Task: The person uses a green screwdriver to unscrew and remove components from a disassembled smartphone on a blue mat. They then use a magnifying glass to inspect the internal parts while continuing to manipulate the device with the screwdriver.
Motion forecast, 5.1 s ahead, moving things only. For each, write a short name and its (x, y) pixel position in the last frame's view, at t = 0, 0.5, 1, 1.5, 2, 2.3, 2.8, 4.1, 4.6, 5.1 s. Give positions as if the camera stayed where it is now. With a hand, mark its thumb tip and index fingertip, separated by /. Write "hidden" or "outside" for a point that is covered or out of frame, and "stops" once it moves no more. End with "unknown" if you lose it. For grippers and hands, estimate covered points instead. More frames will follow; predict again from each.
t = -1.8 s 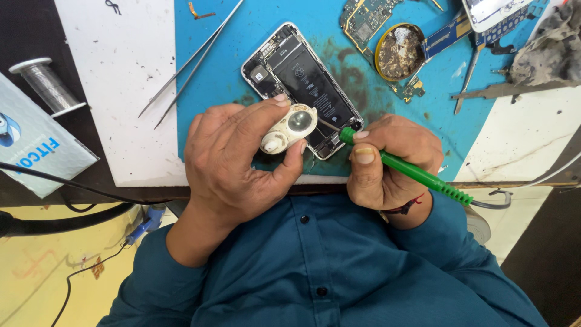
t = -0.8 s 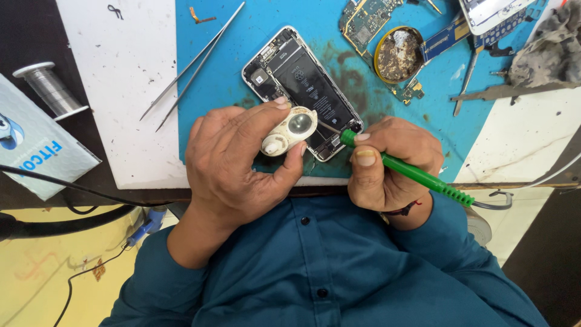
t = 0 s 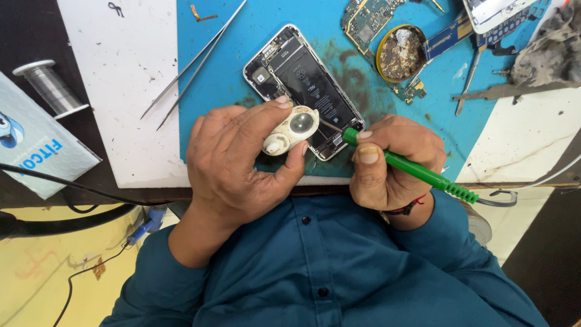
green-handled soldering iron: (404, 164) (405, 164) (404, 163) (405, 164) (404, 163) (405, 163) (404, 162) (418, 167) (432, 163) (408, 166)
right hand: (367, 141)/(373, 136) (368, 140)/(374, 135) (367, 140)/(375, 135) (367, 141)/(373, 136) (366, 141)/(373, 136) (367, 140)/(373, 135) (366, 141)/(372, 135) (383, 147)/(388, 135) (401, 136)/(414, 127) (371, 140)/(378, 136)

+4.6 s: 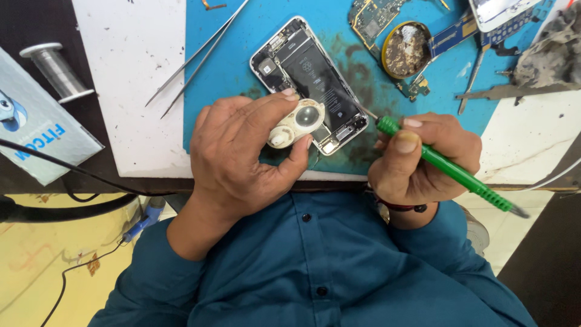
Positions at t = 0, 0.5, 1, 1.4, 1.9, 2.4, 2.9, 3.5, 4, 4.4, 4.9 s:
green-handled soldering iron: (436, 160) (412, 163) (408, 163) (408, 164) (408, 162) (408, 161) (405, 159) (417, 154) (427, 165) (429, 204) (455, 218)
small white magnifying loupe: (297, 124) (297, 124) (297, 124) (297, 124) (298, 125) (298, 124) (297, 123) (298, 120) (275, 118) (292, 87) (304, 79)
left hand: (304, 134)/(291, 101) (306, 134)/(292, 100) (306, 133)/(292, 99) (307, 134)/(293, 100) (307, 135)/(294, 101) (307, 133)/(293, 98) (307, 133)/(294, 98) (306, 131)/(295, 97) (288, 126)/(276, 95) (303, 102)/(293, 66) (316, 94)/(309, 51)
right hand: (406, 133)/(418, 124) (376, 136)/(382, 133) (369, 134)/(378, 132) (367, 135)/(378, 133) (368, 135)/(382, 131) (368, 133)/(380, 131) (366, 133)/(380, 130) (380, 128)/(385, 125) (398, 144)/(410, 134) (415, 187)/(418, 176) (440, 192)/(448, 186)

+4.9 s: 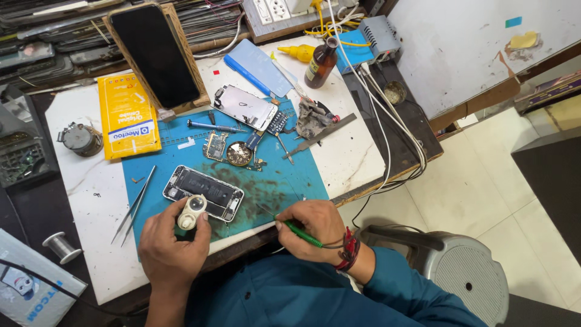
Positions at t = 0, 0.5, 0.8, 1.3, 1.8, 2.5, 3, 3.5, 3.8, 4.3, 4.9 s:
green-handled soldering iron: (301, 233) (304, 227) (304, 232) (294, 237) (303, 227) (398, 136) (460, 76) (339, 159) (353, 153) (422, 91) (235, 188)
small white magnifying loupe: (192, 212) (189, 214) (187, 217) (186, 215) (187, 216) (186, 209) (187, 211) (187, 213) (187, 213) (184, 212) (167, 215)
white and red paper flyer: hidden hidden hidden hidden hidden hidden (369, 95) (287, 174) (289, 184) (369, 100) (360, 109)
left hand: (202, 215)/(187, 200) (201, 218)/(184, 203) (199, 219)/(181, 205) (198, 219)/(179, 204) (198, 219)/(180, 204) (198, 214)/(180, 198) (198, 215)/(179, 200) (199, 215)/(181, 201) (199, 216)/(181, 201) (197, 215)/(179, 200) (178, 216)/(161, 202)
right hand: (281, 225)/(284, 220) (284, 218)/(289, 217) (282, 221)/(285, 218) (286, 237)/(277, 231) (284, 220)/(286, 214) unknown

